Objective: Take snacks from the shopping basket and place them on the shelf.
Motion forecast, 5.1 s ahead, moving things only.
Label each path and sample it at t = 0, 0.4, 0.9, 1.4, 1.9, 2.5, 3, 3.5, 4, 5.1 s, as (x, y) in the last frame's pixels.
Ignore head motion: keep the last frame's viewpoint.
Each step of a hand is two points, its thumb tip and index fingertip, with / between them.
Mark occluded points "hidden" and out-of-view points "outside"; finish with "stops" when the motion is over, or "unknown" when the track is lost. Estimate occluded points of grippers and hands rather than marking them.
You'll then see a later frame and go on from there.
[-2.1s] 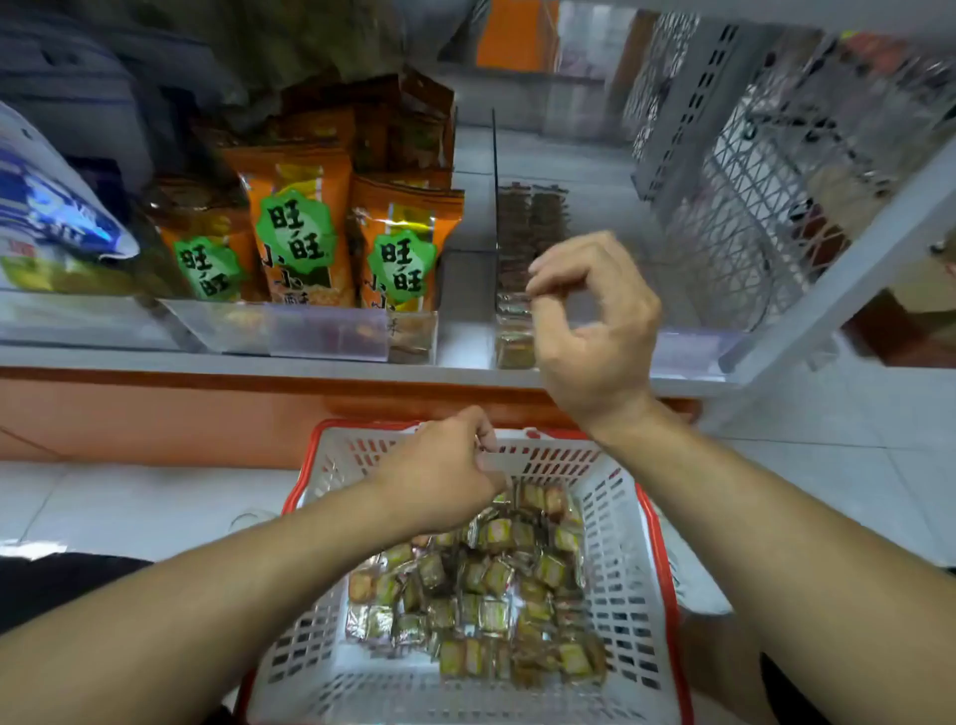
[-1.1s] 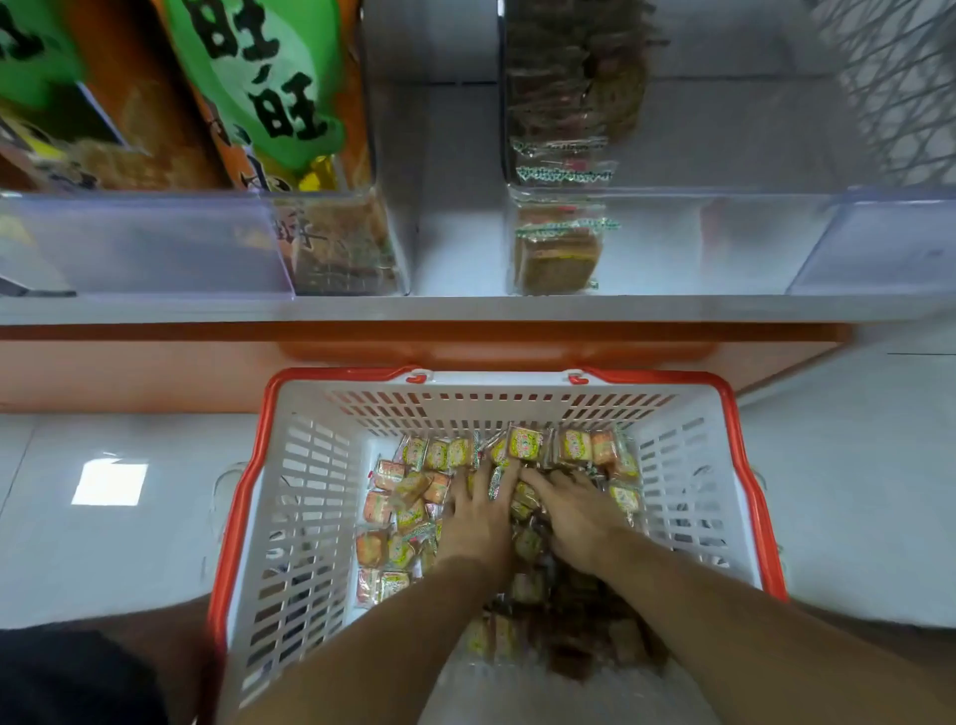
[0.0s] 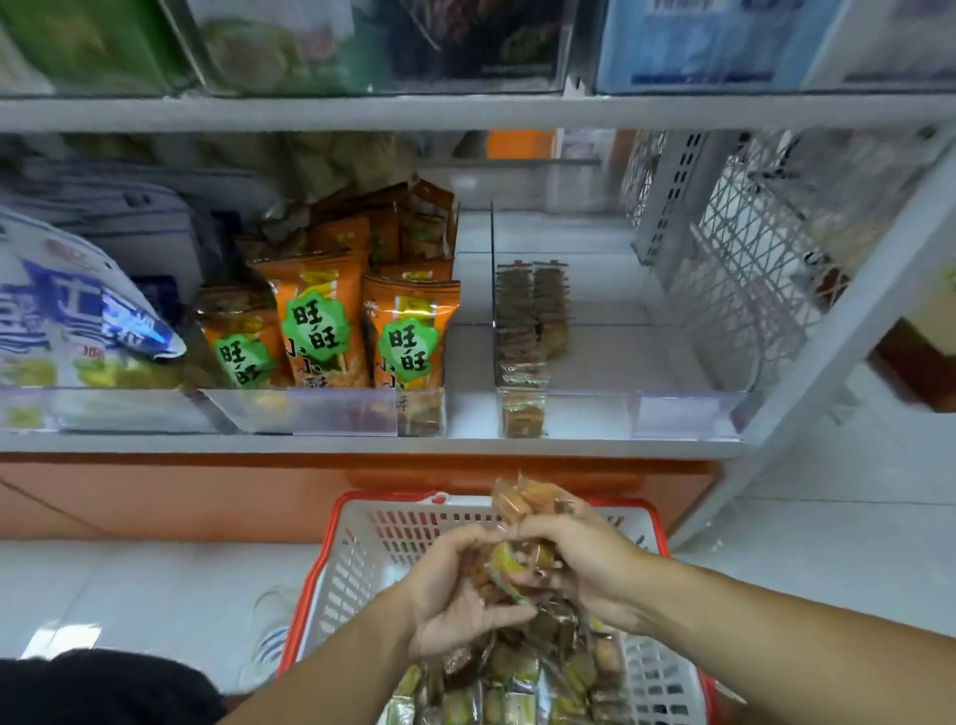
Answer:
small stack of yellow-label wrapped snacks: (529, 516) (558, 409) (534, 401) (565, 384) (532, 380) (548, 342) (526, 396) (565, 340) (562, 328) (541, 335)
bunch of orange and yellow wrapped snacks: (505, 568) (498, 457) (458, 422) (487, 459) (508, 471) (496, 438) (476, 451) (508, 425) (506, 420) (478, 401)
left hand: (520, 556)/(540, 555) (507, 450)/(519, 415) (503, 445)/(487, 377) (542, 488)/(513, 426) (567, 464)/(545, 456) (537, 442)/(520, 439) (521, 442)/(508, 426) (564, 420)/(502, 348) (557, 409)/(506, 357) (484, 430)/(455, 371)
right hand: (505, 542)/(498, 505) (522, 445)/(517, 373) (525, 422)/(511, 379) (565, 384)/(538, 373) (535, 381)/(503, 377) (557, 355)/(526, 328) (533, 420)/(497, 397) (563, 361)/(556, 348) (555, 353)/(568, 315) (524, 430)/(497, 389)

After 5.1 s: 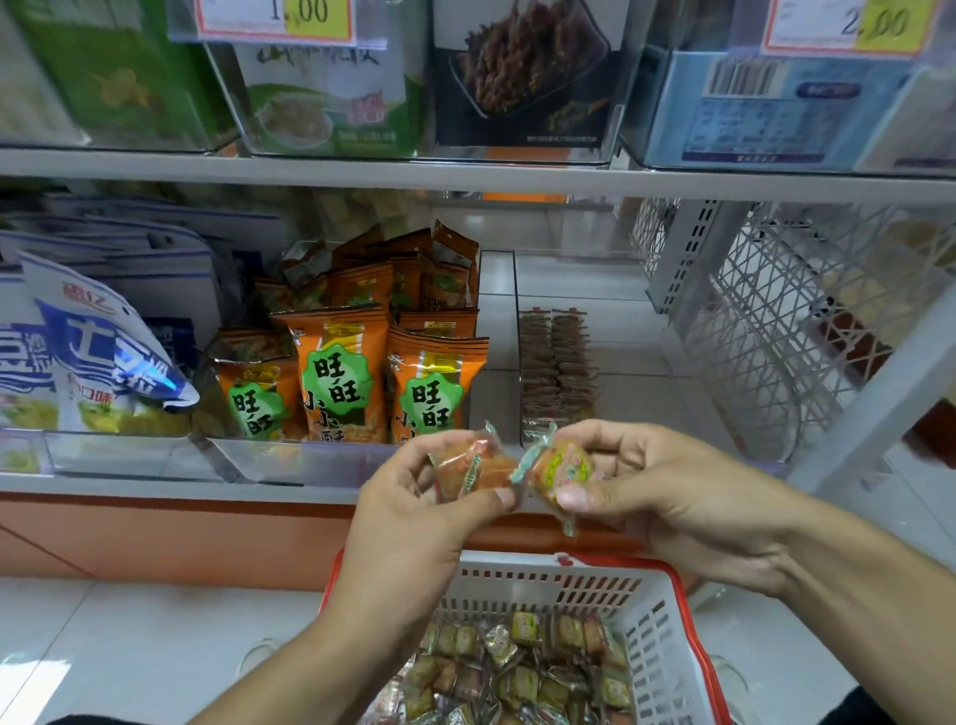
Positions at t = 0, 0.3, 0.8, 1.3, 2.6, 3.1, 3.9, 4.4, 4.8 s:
bunch of orange and yellow wrapped snacks: (511, 472) (520, 470) (520, 514) (513, 493) (519, 473) (532, 530) (592, 418) (587, 425) (583, 422)
left hand: (517, 504)/(487, 438) (515, 522)/(506, 473) (475, 545)/(515, 405) (492, 474)/(509, 441) (479, 484)/(479, 459) (528, 475)/(538, 532) (580, 493)/(526, 403) (587, 510)/(533, 408) (587, 512)/(533, 407)
right hand: (565, 511)/(531, 458) (559, 458)/(520, 441) (538, 523)/(504, 477) (525, 500)/(526, 460) (537, 523)/(562, 456) (533, 581)/(523, 460) (582, 442)/(584, 415) (588, 437)/(586, 413) (584, 432)/(580, 392)

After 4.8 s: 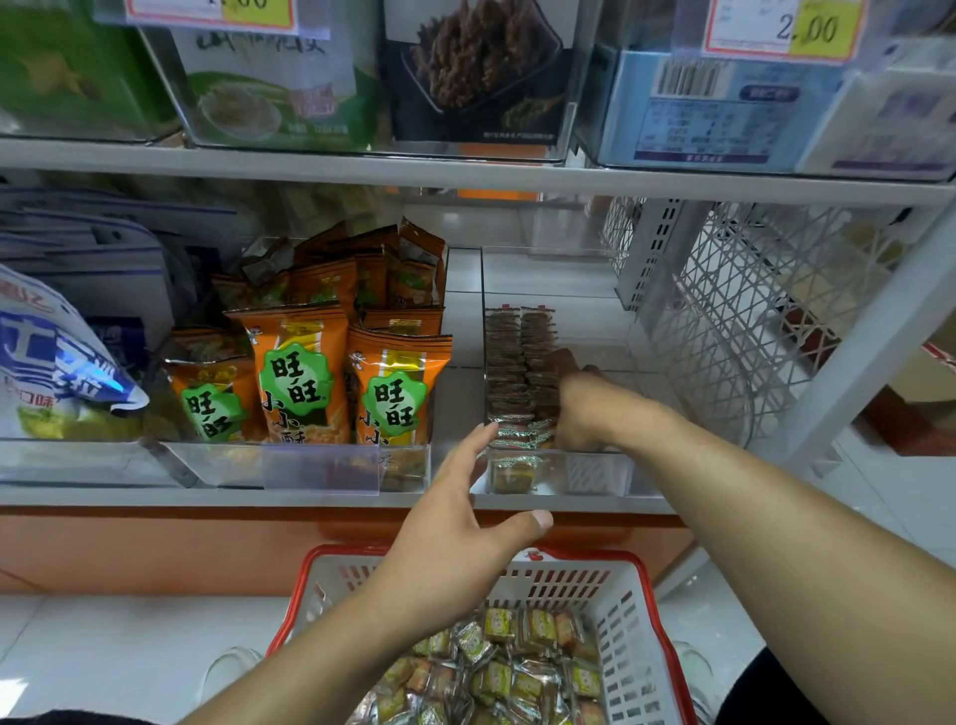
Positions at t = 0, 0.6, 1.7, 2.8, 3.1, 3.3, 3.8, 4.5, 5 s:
few yellow-label wrapped snacks: hidden hidden hidden outside outside (529, 629) (521, 555) (517, 524) (522, 483)
single clear-wrapped yellow snack: hidden hidden hidden hidden hidden hidden hidden (457, 477) (440, 464)
handful of orange-label wrapped snacks: hidden hidden hidden outside (453, 700) (450, 645) (445, 549) (430, 540) (421, 525)
left hand: (549, 508)/(496, 404) (550, 508)/(502, 408) outside outside (466, 667)/(465, 688) (475, 614)/(484, 636) (444, 432)/(522, 514) (467, 473)/(495, 478) (454, 465)/(479, 473)
right hand: (551, 428)/(548, 389) (573, 432)/(569, 419) outside outside outside (534, 659)/(512, 641) (493, 569)/(453, 526) (488, 571)/(482, 433) (530, 481)/(523, 445)

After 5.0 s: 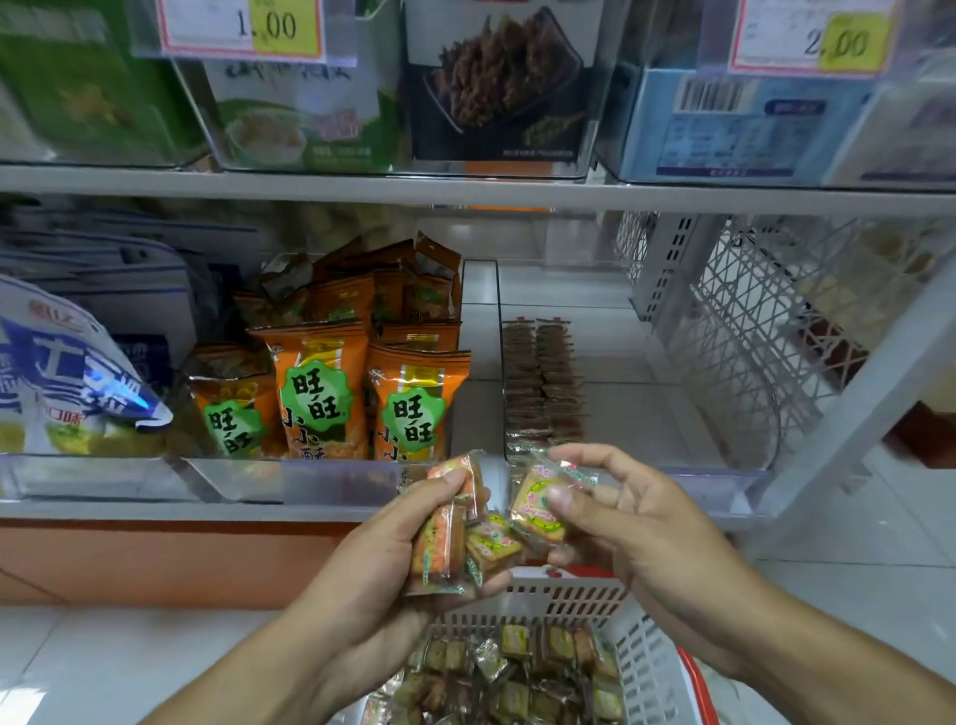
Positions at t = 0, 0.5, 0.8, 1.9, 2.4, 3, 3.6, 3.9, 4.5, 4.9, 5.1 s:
few yellow-label wrapped snacks: (544, 501) (515, 551) (543, 554) (625, 408) (579, 468) hidden hidden hidden (581, 494) stops
single clear-wrapped yellow snack: (460, 481) (463, 475) (478, 498) (489, 463) (500, 480) (531, 504) (538, 498) (565, 471) (594, 433) (577, 450) (574, 451)
handful of orange-label wrapped snacks: (442, 544) (450, 545) (456, 565) (471, 523) (480, 533) (493, 569) (486, 556) (480, 541) (510, 546) stops
left hand: (476, 483)/(499, 490) (478, 473)/(499, 483) (501, 498)/(515, 507) (499, 463)/(507, 472) (510, 474)/(512, 480) (554, 524)/(533, 498) (561, 532)/(542, 486) (530, 516)/(511, 476) (562, 529)/(513, 443) (565, 532)/(516, 448) (564, 535)/(520, 449)
right hand: (553, 500)/(543, 461) (526, 559)/(513, 530) (547, 561)/(541, 509) (608, 444)/(605, 390) (576, 451)/(571, 446) (523, 522)/(503, 494) (553, 510)/(525, 435) (565, 483)/(564, 454) (581, 442)/(581, 428) (576, 447)/(578, 440) (568, 451)/(573, 445)

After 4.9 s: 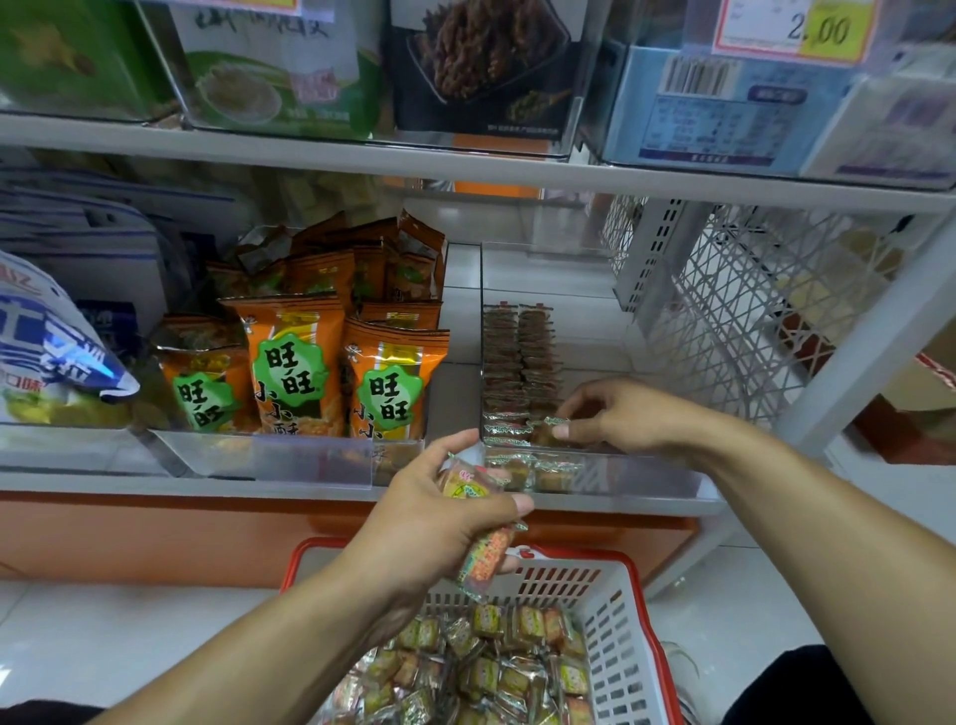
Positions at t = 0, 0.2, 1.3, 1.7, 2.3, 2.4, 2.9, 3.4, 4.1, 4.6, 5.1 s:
handful of orange-label wrapped snacks: (481, 526) (482, 528) (475, 528) (472, 523) (469, 454) (473, 437) (471, 435) (478, 446) (500, 480) (467, 532) (508, 583)
left hand: (535, 512)/(492, 430) (535, 515)/(495, 430) (539, 519)/(496, 429) (528, 502)/(494, 438) (431, 442)/(478, 438) (440, 451)/(479, 434) (456, 448)/(470, 426) (471, 459)/(481, 426) (411, 471)/(449, 417) (421, 406)/(504, 441) (541, 463)/(564, 493)
right hand: (551, 431)/(554, 425) (544, 435)/(549, 430) (583, 419)/(562, 426) (584, 428)/(584, 437) (466, 488)/(495, 438) (492, 453)/(498, 420) (486, 456)/(492, 380) (489, 458)/(460, 450) (509, 515)/(496, 445) (475, 560)/(455, 496) (482, 609)/(468, 539)

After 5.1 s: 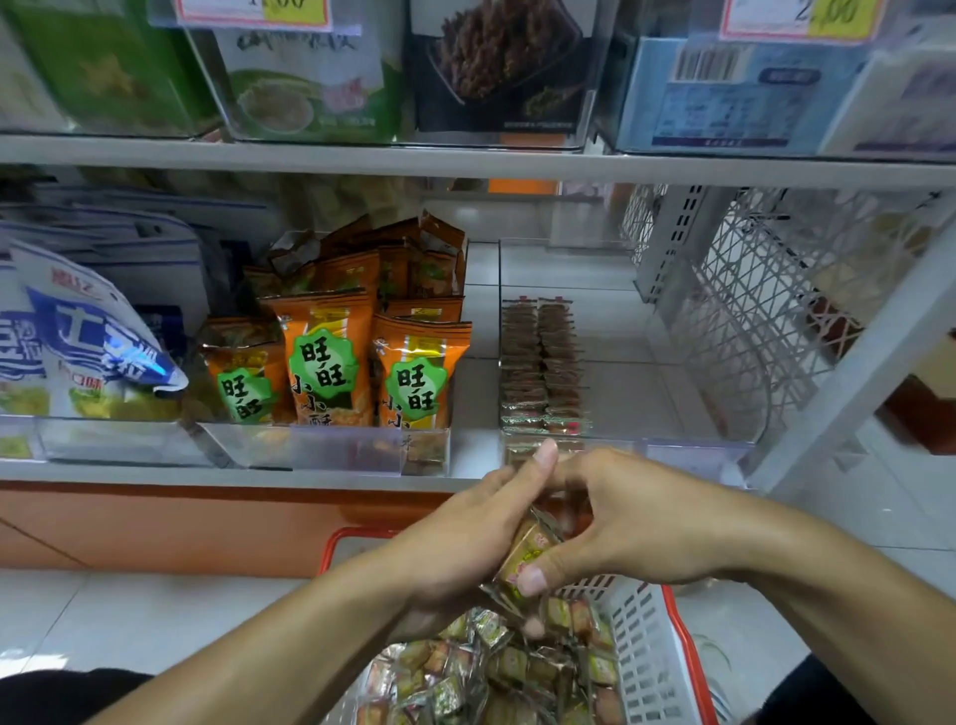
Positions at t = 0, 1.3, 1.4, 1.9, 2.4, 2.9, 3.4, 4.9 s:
handful of orange-label wrapped snacks: (533, 558) (587, 322) (587, 323) (587, 326) (588, 329) (588, 329) (588, 329) hidden
handful of yellow clear-wrapped snacks: hidden hidden hidden hidden hidden (473, 707) outside (534, 430)
left hand: (563, 443)/(586, 476) (592, 517)/(586, 398) (588, 516)/(587, 396) (558, 533)/(559, 458) outside/(415, 652) outside/(471, 650) outside/(453, 700) (508, 474)/(528, 434)
right hand: (509, 581)/(494, 518) (577, 329)/(595, 310) (581, 329)/(599, 309) (584, 346)/(563, 339) (552, 715)/(536, 648) (516, 705)/(482, 639) outside/(478, 679) (562, 428)/(535, 404)

